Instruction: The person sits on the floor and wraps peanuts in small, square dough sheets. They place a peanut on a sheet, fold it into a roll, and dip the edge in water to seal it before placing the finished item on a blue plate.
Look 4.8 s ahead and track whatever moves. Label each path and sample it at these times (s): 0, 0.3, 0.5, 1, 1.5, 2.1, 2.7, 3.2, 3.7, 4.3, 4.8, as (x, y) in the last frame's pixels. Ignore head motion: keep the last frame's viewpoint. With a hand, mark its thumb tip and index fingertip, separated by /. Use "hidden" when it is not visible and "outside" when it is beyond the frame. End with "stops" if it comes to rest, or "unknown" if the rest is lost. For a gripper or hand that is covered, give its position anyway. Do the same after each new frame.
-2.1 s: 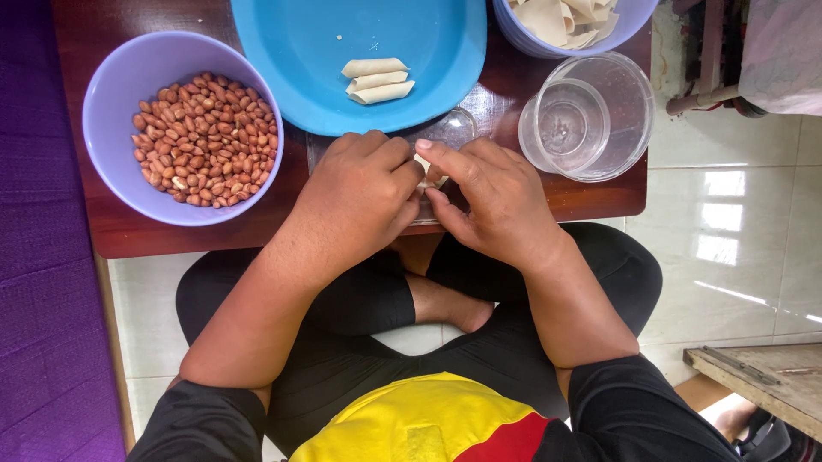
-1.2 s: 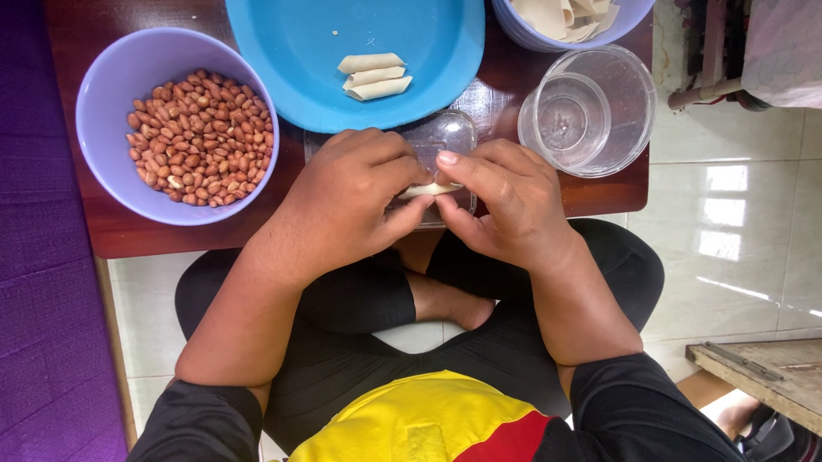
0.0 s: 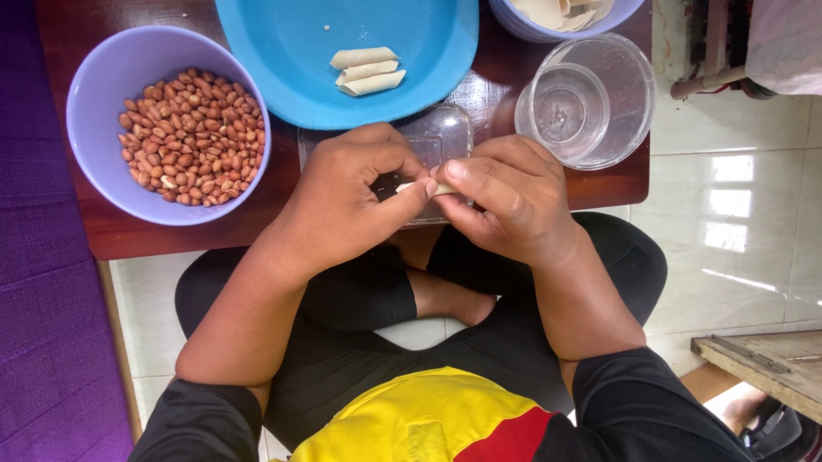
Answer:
small rolled dough sheet: (429, 187) (431, 185) (430, 185) (432, 185) (432, 182) (431, 180) (434, 180) (420, 139) (412, 145) (434, 155) (530, 132)
left hand: (424, 190)/(422, 182) (432, 198)/(422, 176) (432, 196)/(424, 178) (433, 193)/(424, 175) (435, 194)/(427, 177) (437, 196)/(431, 180) (434, 196)/(433, 182) (412, 161)/(416, 157) (419, 169)/(408, 143) (439, 179)/(434, 152) (528, 155)/(528, 135)
right hand: (438, 170)/(454, 165) (442, 173)/(460, 156) (443, 172)/(464, 163) (443, 171)/(466, 158) (439, 169)/(475, 158) (442, 168)/(480, 155) (440, 178)/(496, 142) (454, 221)/(470, 150) (438, 267)/(427, 169) (545, 164)/(571, 124) (556, 135)/(551, 144)

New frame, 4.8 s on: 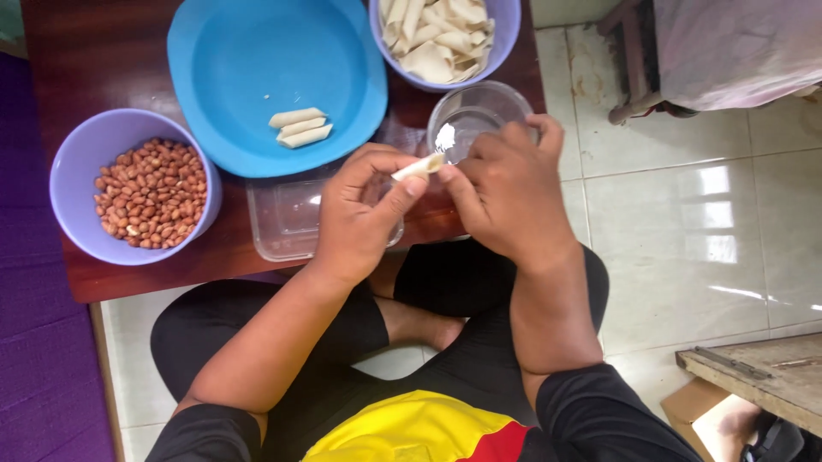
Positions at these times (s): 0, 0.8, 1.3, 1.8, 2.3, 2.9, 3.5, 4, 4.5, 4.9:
small rolled dough sheet: (419, 167) (384, 171) (385, 174) (409, 196) (410, 200) (416, 203) (430, 211) (443, 208) stops
left hand: (420, 186)/(418, 170) (397, 189)/(383, 169) (397, 190)/(385, 176) (413, 212)/(409, 198) (413, 218)/(405, 200) (419, 222)/(411, 204) (419, 229)/(423, 223) (425, 224)/(431, 221) stops
right hand: (442, 167)/(451, 175) (465, 216)/(408, 186) (449, 211)/(422, 196) (408, 228)/(436, 175) (414, 224)/(428, 207) (422, 213)/(435, 207) (425, 229)/(437, 169) (436, 228)/(461, 142) (435, 220)/(482, 124) (434, 222)/(483, 127)

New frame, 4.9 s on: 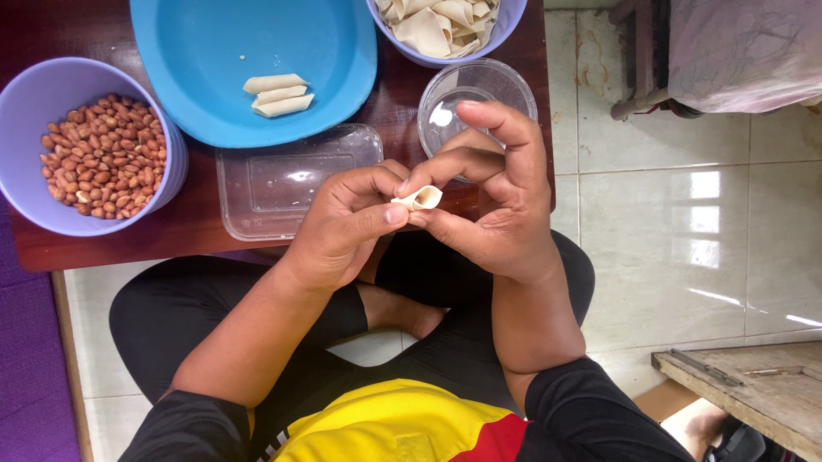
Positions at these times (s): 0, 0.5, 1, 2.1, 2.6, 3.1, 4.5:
small rolled dough sheet: (417, 199) (420, 207) (411, 200) (314, 204) (251, 75) (243, 47) (242, 51)
left hand: (401, 215)/(406, 211) (402, 218)/(404, 214) (394, 208)/(398, 210) (313, 218)/(305, 194) (196, 95)/(182, 35) (213, 99)/(194, 45) (247, 104)/(227, 51)
right hand: (411, 211)/(468, 109) (408, 215)/(464, 118) (402, 223)/(474, 105) (342, 218)/(331, 195) (268, 94)/(255, 70) (265, 60)/(245, 43) (267, 53)/(238, 39)

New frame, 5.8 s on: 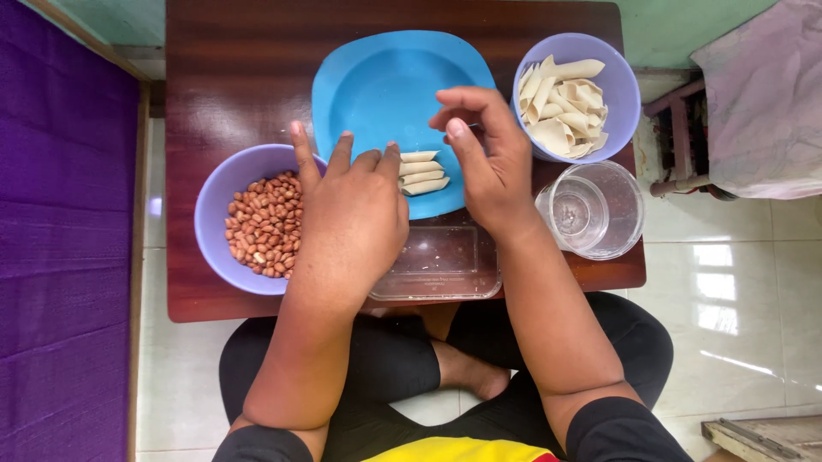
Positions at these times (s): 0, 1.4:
left hand: (394, 194)/(388, 149) (391, 266)/(408, 211)
right hand: (453, 128)/(442, 98) (478, 275)/(493, 233)

